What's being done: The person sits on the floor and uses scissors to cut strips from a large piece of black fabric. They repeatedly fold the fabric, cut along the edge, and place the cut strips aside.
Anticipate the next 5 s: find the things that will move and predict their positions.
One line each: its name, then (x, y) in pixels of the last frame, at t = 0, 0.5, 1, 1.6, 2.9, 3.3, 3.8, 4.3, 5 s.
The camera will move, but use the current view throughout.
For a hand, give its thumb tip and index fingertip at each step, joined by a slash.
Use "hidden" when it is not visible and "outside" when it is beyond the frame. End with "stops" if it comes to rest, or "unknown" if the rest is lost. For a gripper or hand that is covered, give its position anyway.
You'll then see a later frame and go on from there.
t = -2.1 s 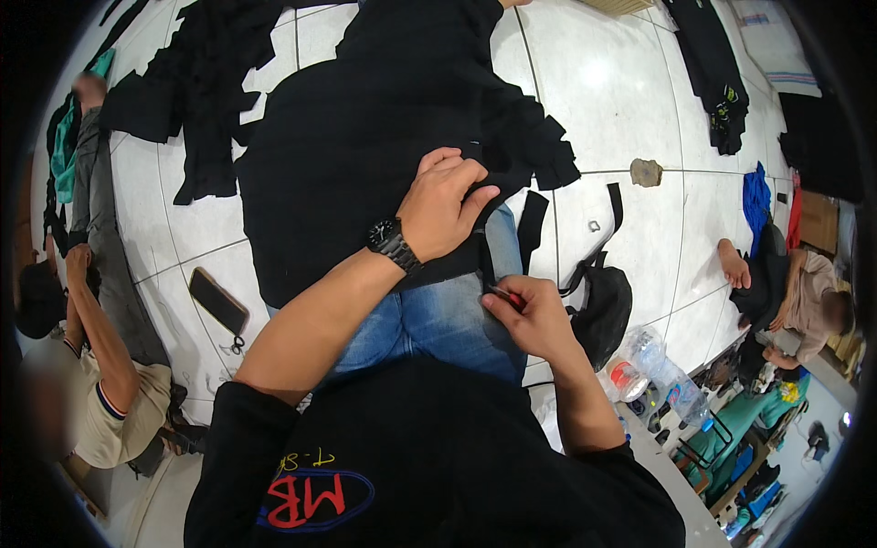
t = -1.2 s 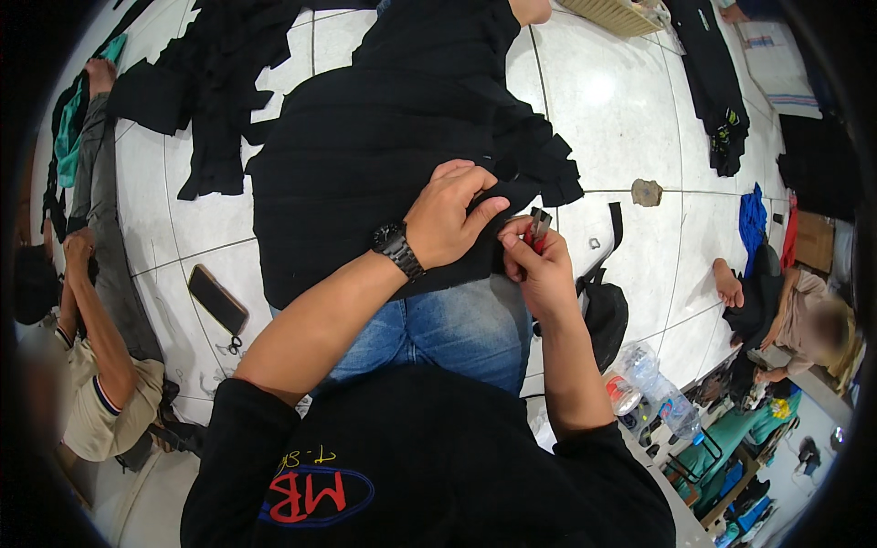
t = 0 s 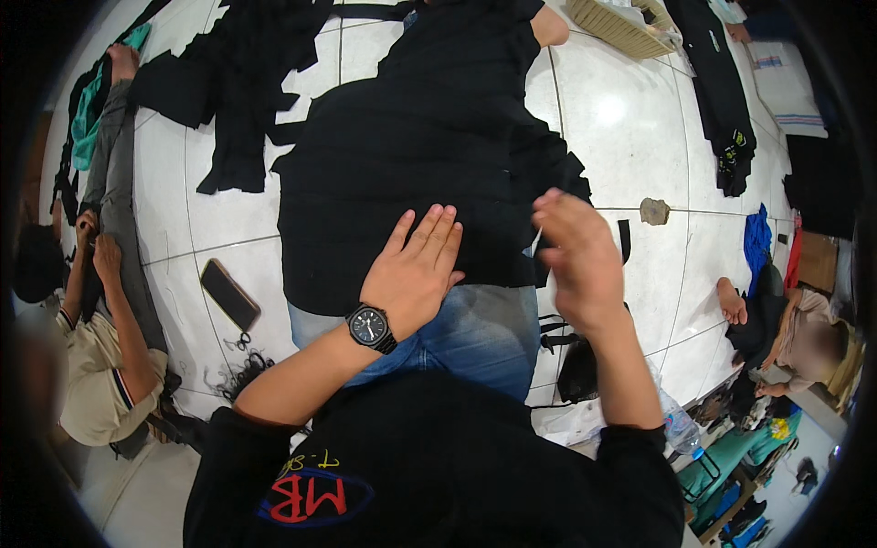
large black fabric panel: (418, 164) (414, 165) (409, 166) (399, 169) (389, 166) (384, 164) (384, 167) (389, 160) (391, 163)
red thread snips: (565, 296) (578, 320) (572, 313) hidden hidden hidden (596, 335) (600, 310) (603, 280)
left hand: (455, 275)/(455, 226) (456, 271)/(457, 228) (453, 273)/(451, 233) (442, 265)/(446, 232) (428, 264)/(435, 232) (424, 274)/(427, 236) (441, 293)/(432, 245) (428, 287)/(423, 241) (416, 291)/(417, 248)
right hand: (535, 248)/(542, 224) (593, 279)/(567, 314) (563, 311)/(569, 332) (585, 298)/(596, 314) (634, 269)/(644, 281) (563, 263)/(572, 254) (590, 308)/(590, 334) (633, 270)/(643, 276) (595, 272)/(607, 273)

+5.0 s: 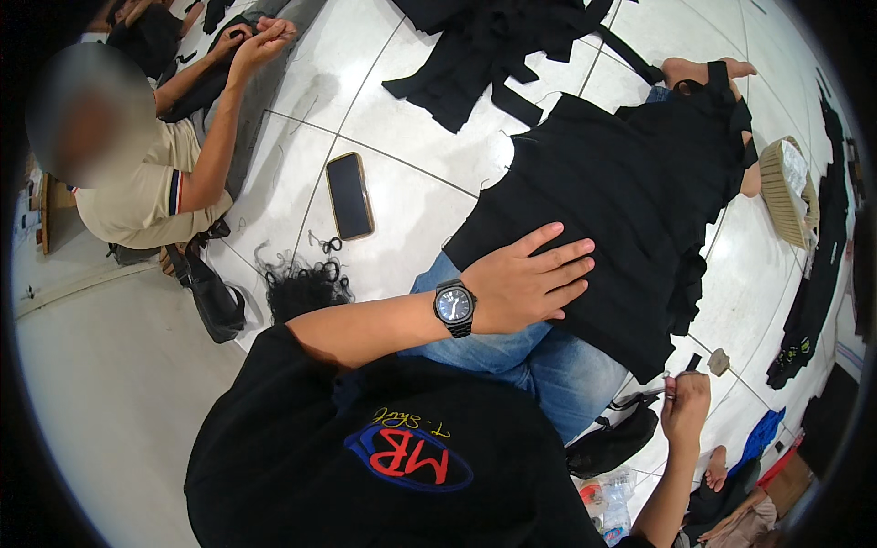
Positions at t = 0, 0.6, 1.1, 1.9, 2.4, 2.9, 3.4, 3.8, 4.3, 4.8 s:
red thread snips: (670, 390) (663, 434) hidden hidden hidden (672, 392) hidden hidden hidden (663, 393)
left hand: (558, 316)/(583, 284) (520, 269)/(474, 182) (513, 266)/(468, 235) (510, 266)/(471, 235) (484, 237)/(455, 223) (494, 246)/(457, 231) (495, 246)/(461, 230) (501, 248)/(463, 233) (479, 231)/(450, 228) (489, 238)/(456, 230)
right hand: (668, 381)/(676, 387) (689, 426)/(660, 420) (652, 359)/(659, 361) (693, 397)/(698, 406) (677, 348)/(685, 347) (671, 385)/(678, 392) (685, 391)/(692, 400) (692, 392)/(695, 402) (673, 366)/(690, 349) (663, 381)/(671, 388)

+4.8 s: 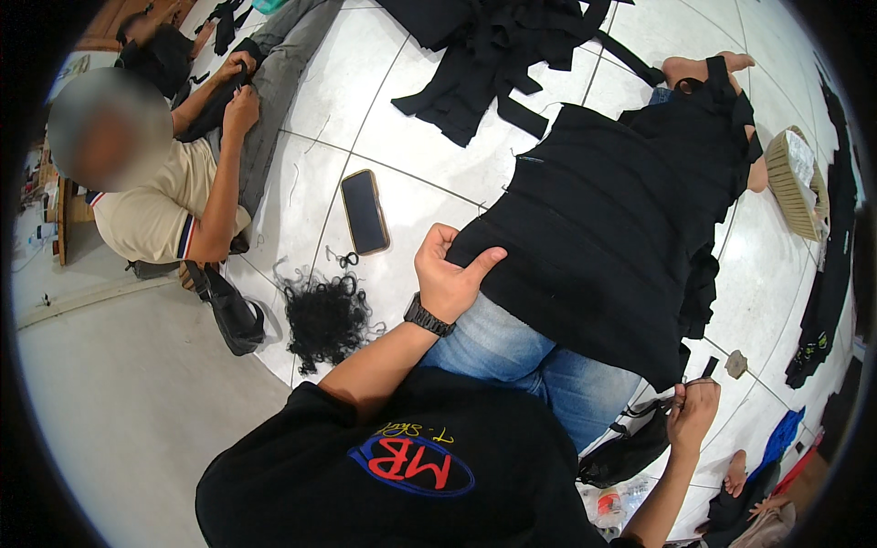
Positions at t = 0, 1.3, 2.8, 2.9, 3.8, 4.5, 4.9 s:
large black fabric panel: (610, 226) (634, 215) (634, 215) (634, 215) (655, 232) (602, 231) (603, 226)
red thread snips: (678, 399) (714, 432) (590, 364) (603, 363) (669, 347) (658, 378) (668, 377)
right hand: (679, 386)/(687, 393) (748, 413)/(731, 411) (594, 317)/(558, 309) (615, 316)/(578, 306) (665, 349)/(673, 338) (648, 370)/(653, 358) (660, 361)/(662, 354)

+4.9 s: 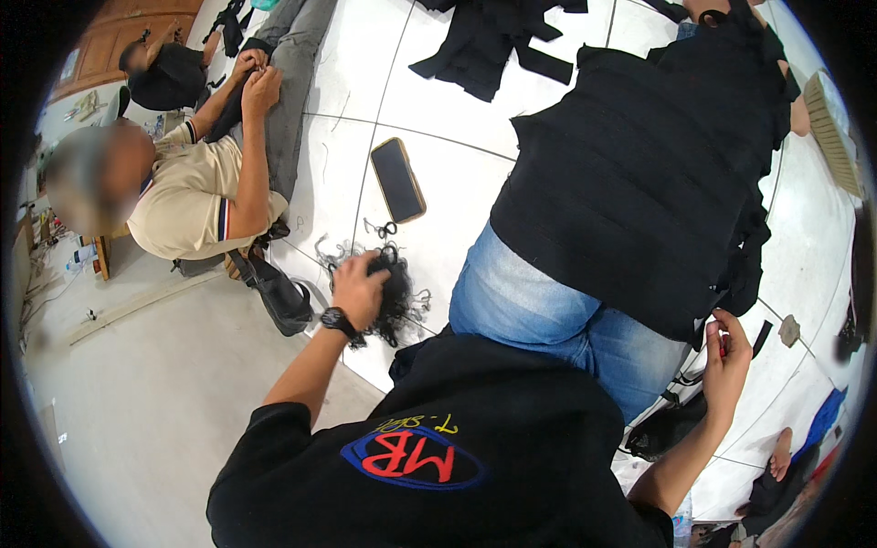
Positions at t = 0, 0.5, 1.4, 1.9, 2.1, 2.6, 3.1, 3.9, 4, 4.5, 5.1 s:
large black fabric panel: (644, 171) (679, 205) (655, 179) (648, 160) (645, 161) (629, 178) (685, 173) (719, 197) (715, 193) (706, 188) (721, 190)
red thread snips: (722, 342) (701, 353) (717, 332) (703, 319) (701, 311) (722, 294) (703, 351) (700, 366) (727, 331) (714, 322) (728, 355)
small black thread tangle: hidden hidden (451, 242) (451, 242) (450, 249) (322, 271) hidden hidden hidden hidden hidden
left hand: (375, 288)/(385, 277) (545, 164)/(577, 154) outside (408, 78)/(428, 58) (448, 264)/(470, 222) (325, 275)/(326, 249) (670, 259)/(701, 234) (718, 284)/(716, 260) (720, 285)/(719, 261) (720, 287)/(720, 263) (688, 335)/(739, 268)
right hand: (714, 323)/(715, 316) (687, 347)/(694, 335) (703, 311)/(711, 299) (681, 298)/(685, 281) (682, 290)/(685, 273) (707, 270)/(705, 255) (693, 342)/(702, 324) (688, 350)/(695, 345) (715, 321)/(723, 311) (697, 303)/(700, 302) (762, 341)/(757, 334)

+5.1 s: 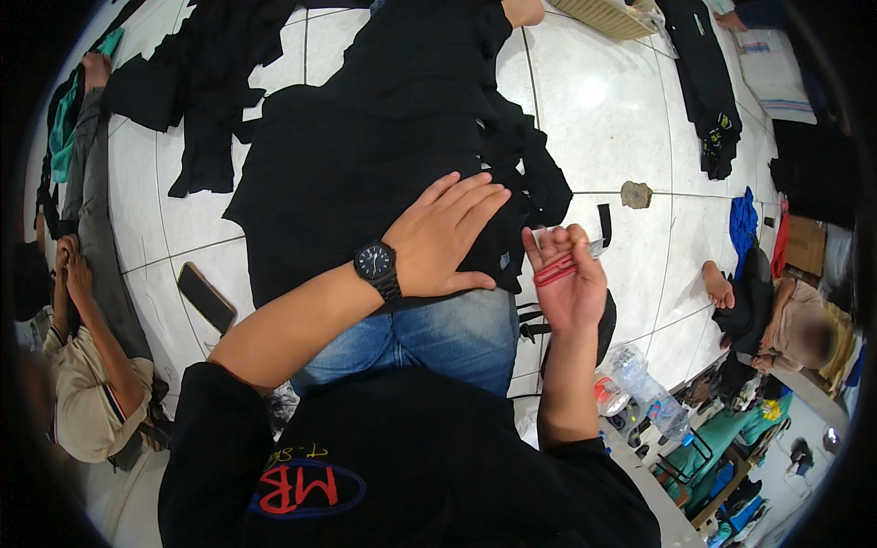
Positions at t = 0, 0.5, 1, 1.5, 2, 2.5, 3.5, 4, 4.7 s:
large black fabric panel: (384, 158) (389, 157) (376, 164) (366, 162) (360, 171) (358, 167) (353, 165) stops
red thread snips: (554, 270) (588, 265) (511, 268) (575, 271) (561, 321) hidden hidden hidden hidden
left hand: (494, 282)/(505, 192) (469, 271)/(487, 217) (435, 264)/(447, 220) (446, 265)/(450, 220) (446, 266)/(448, 218) (425, 259)/(431, 219) (420, 269)/(414, 217) (408, 260)/(417, 222) (401, 265)/(403, 227)
right hand: (584, 234)/(574, 231) (591, 261)/(590, 265) (507, 259)/(510, 240) (538, 254)/(525, 246) (552, 281)/(556, 322) (612, 255)/(620, 262) (503, 244)/(512, 226) (618, 269)/(629, 280) (595, 276)/(608, 291)

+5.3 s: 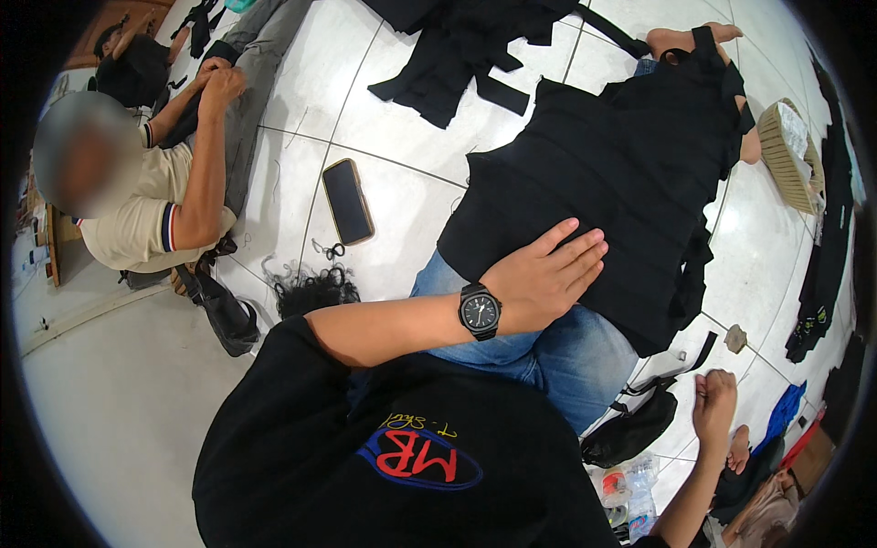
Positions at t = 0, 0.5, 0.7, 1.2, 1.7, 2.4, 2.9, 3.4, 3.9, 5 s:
large black fabric panel: (596, 185) (593, 181) (603, 186) (605, 183) (597, 190) (597, 195) (590, 204) (592, 207) (590, 204) (597, 192)
red thread snips: hidden hidden (685, 375) (688, 403) hidden hidden hidden hidden (671, 409) hidden
left hand: (574, 289)/(597, 261) (576, 311)/(599, 268) (571, 300)/(599, 268) (560, 303)/(582, 260) (553, 305)/(583, 270) (496, 260)/(436, 197) (460, 253)/(446, 252) (470, 254)/(444, 258) (459, 244)/(438, 253) (428, 288)/(414, 286)
right hand: (698, 379)/(706, 389) (693, 328)/(704, 310) (685, 358)/(693, 368) (718, 375)/(687, 377) (698, 357)/(708, 368) (693, 383)/(681, 401) (673, 342)/(678, 341) (703, 361)/(711, 366) (686, 365)/(678, 365) (747, 428)/(745, 440)

